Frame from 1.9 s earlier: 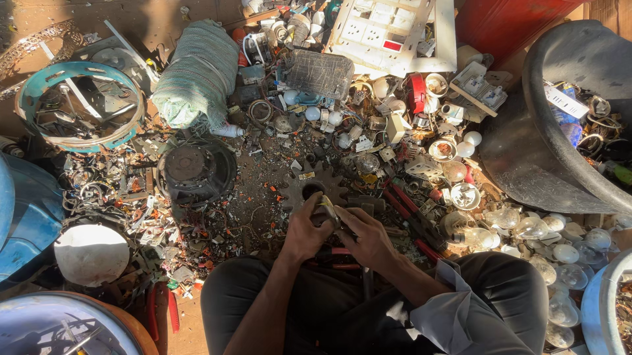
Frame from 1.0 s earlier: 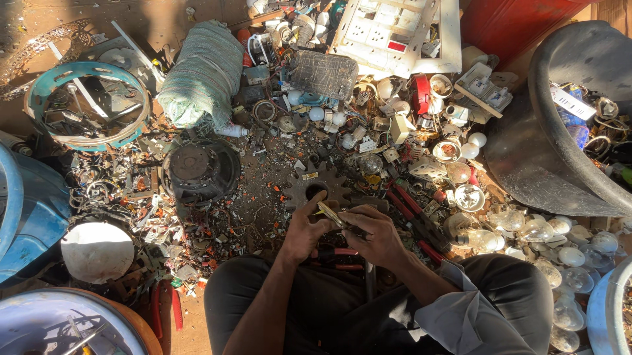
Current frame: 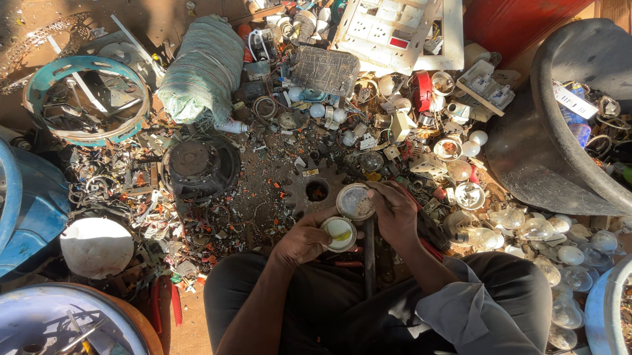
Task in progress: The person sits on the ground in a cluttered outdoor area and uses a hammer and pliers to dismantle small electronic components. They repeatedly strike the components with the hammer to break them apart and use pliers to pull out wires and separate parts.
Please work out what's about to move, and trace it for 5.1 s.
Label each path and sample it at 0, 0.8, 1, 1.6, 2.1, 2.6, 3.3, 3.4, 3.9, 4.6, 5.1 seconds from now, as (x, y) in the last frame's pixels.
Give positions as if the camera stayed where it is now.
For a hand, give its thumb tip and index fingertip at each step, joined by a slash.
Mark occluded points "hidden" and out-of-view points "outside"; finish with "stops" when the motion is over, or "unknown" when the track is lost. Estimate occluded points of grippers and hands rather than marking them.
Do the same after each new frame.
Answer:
round hinged compact case: (347, 217) (117, 156) (101, 161) (109, 149) (103, 149) (490, 280) hidden hidden hidden hidden hidden
steel hammer: (369, 248) (369, 248) (369, 248) (369, 248) (369, 248) (369, 248) (369, 248) (369, 248) (369, 248) (369, 248) (383, 242)
clear light bulb with metal base: hidden hidden hidden hidden hidden hidden hidden hidden hidden (346, 204) (301, 207)
left hand: (331, 242)/(354, 210) (224, 184)/(222, 175) (262, 184)/(270, 182) (86, 168)/(59, 163) (81, 165)/(83, 169) (327, 212)/(328, 209) (319, 204)/(317, 201) (318, 205)/(316, 202) (319, 205)/(318, 202) (338, 205)/(340, 202) (306, 217)/(292, 202)
right hand: (370, 194)/(370, 184) (366, 194)/(365, 182) (354, 203)/(354, 190) (342, 211)/(340, 200) (351, 213)/(350, 200) (503, 281)/(503, 266) (440, 186)/(437, 182) (434, 186)/(427, 180) (428, 180)/(430, 173) (344, 214)/(356, 196) (367, 219)/(367, 231)

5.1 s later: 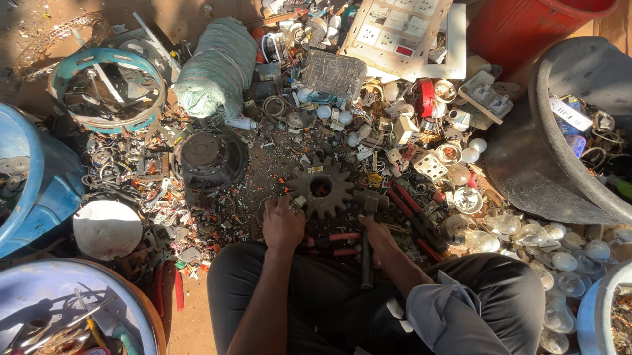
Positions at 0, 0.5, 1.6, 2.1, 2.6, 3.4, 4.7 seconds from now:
steel hammer: (367, 233) (364, 197) (329, 209) (327, 208) (328, 207) (335, 206) (329, 205)
right hand: (360, 219)/(360, 231) (355, 211)/(355, 204) (329, 224)/(335, 202) (332, 223)/(338, 200) (330, 223)/(333, 199) (336, 225)/(342, 204) (334, 222)/(340, 201)

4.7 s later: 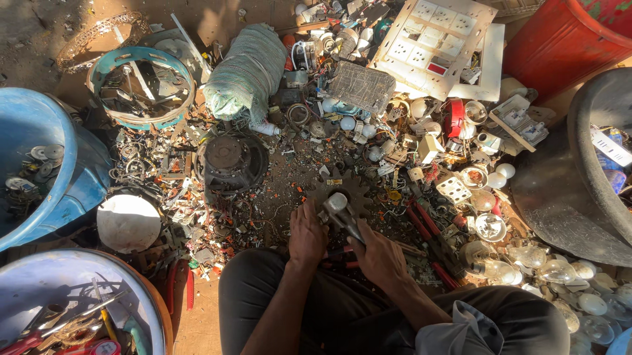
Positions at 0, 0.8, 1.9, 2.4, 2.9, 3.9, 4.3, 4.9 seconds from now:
steel hammer: (349, 221) (349, 219) (369, 235) (374, 234) (377, 239) stops
clear light bulb with metal base: (321, 215) (317, 216) (321, 207) (321, 213) (513, 197) hidden hidden hidden
left hand: (324, 228)/(312, 198) (321, 216)/(317, 213) (324, 210)/(317, 199) (316, 215)/(323, 214) (308, 216)/(295, 205) (306, 199)/(299, 194) (311, 198)/(310, 197) (318, 201)/(317, 198)
right hand: (353, 241)/(361, 219) (351, 239)/(358, 218) (363, 250)/(369, 245) (369, 243)/(381, 220) (511, 208)/(512, 200) (436, 241)/(440, 219) (444, 233)/(448, 219) (500, 201)/(513, 195)

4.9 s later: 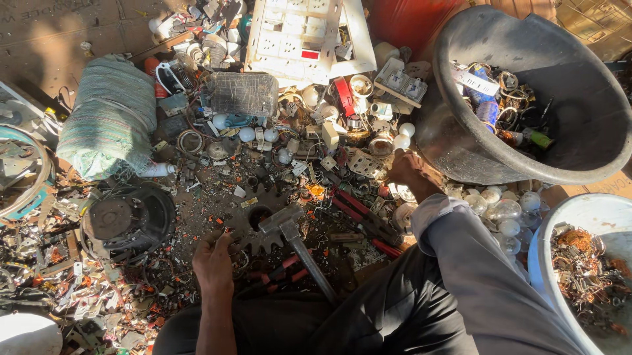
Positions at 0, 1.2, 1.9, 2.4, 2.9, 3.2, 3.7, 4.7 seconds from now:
steel hammer: (299, 247) (284, 245) (262, 246) (259, 240) (264, 240) (262, 241) (266, 239) (258, 245)
left hand: (225, 236)/(225, 232) (226, 267)/(210, 247) (220, 267)/(209, 246) (231, 259)/(223, 252) (230, 262)/(214, 247) (226, 266)/(217, 242) (230, 260)/(209, 245) (226, 263)/(213, 242)
right hand: (392, 164)/(400, 154) (274, 251)/(275, 247) (256, 265)/(257, 235) (262, 258)/(265, 231) (262, 259)/(265, 230) (261, 260)/(263, 233) (265, 259)/(267, 232) (262, 261)/(262, 235)

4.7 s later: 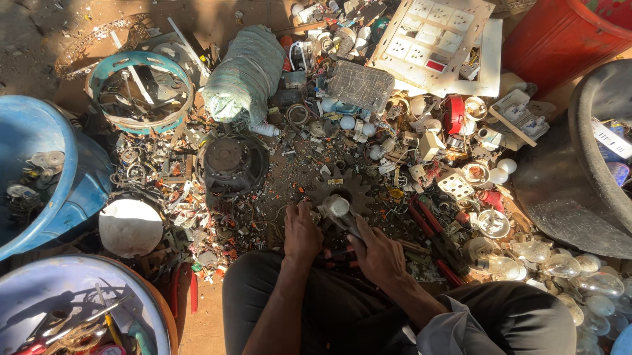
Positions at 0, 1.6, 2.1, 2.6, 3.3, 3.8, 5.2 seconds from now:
steel hammer: (348, 223) (377, 249) (369, 246) (358, 226) (373, 237) (375, 241) (383, 274)
clear light bulb with metal base: hidden (626, 282) (329, 216) (321, 214) (320, 204) (337, 206) (383, 205)
left hand: (312, 228)/(308, 204) (320, 212)/(314, 207) (326, 222)/(323, 207) (324, 221)/(318, 192) (326, 212)/(320, 198) (323, 215)/(317, 209) (344, 213)/(337, 198)
right hand: (351, 238)/(359, 215) (603, 281)/outside (377, 256)/(384, 248) (359, 248)/(369, 223) (368, 245)/(372, 232) (367, 251)/(372, 247) (394, 211)/(396, 209)

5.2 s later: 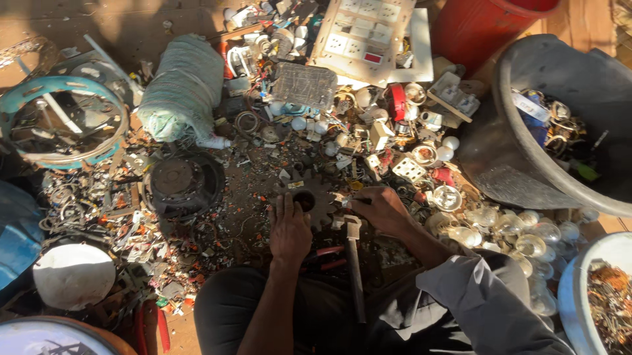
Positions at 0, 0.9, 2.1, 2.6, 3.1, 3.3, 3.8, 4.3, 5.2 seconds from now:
steel hammer: (355, 261) (355, 261) (355, 261) (345, 256) (350, 235) (322, 216) (314, 212) (323, 209) (319, 201)
small metal electrical component: hidden hidden (325, 224) (279, 214) (275, 213) (277, 211) (282, 206) (282, 207) hidden
left hand: (307, 214)/(297, 200) (295, 206)/(288, 206) (323, 226)/(318, 209) (282, 214)/(274, 207) (276, 215)/(272, 209) (279, 216)/(275, 214) (282, 216)/(277, 214) (281, 217)/(277, 208) (282, 220)/(279, 206)
right hand: (353, 204)/(354, 201) (431, 154)/(424, 143) (343, 218)/(331, 224) (342, 240)/(351, 241) (338, 246)/(345, 230) (321, 238)/(326, 208) (319, 234)/(323, 204) (322, 237)/(327, 207) (322, 230)/(326, 196)

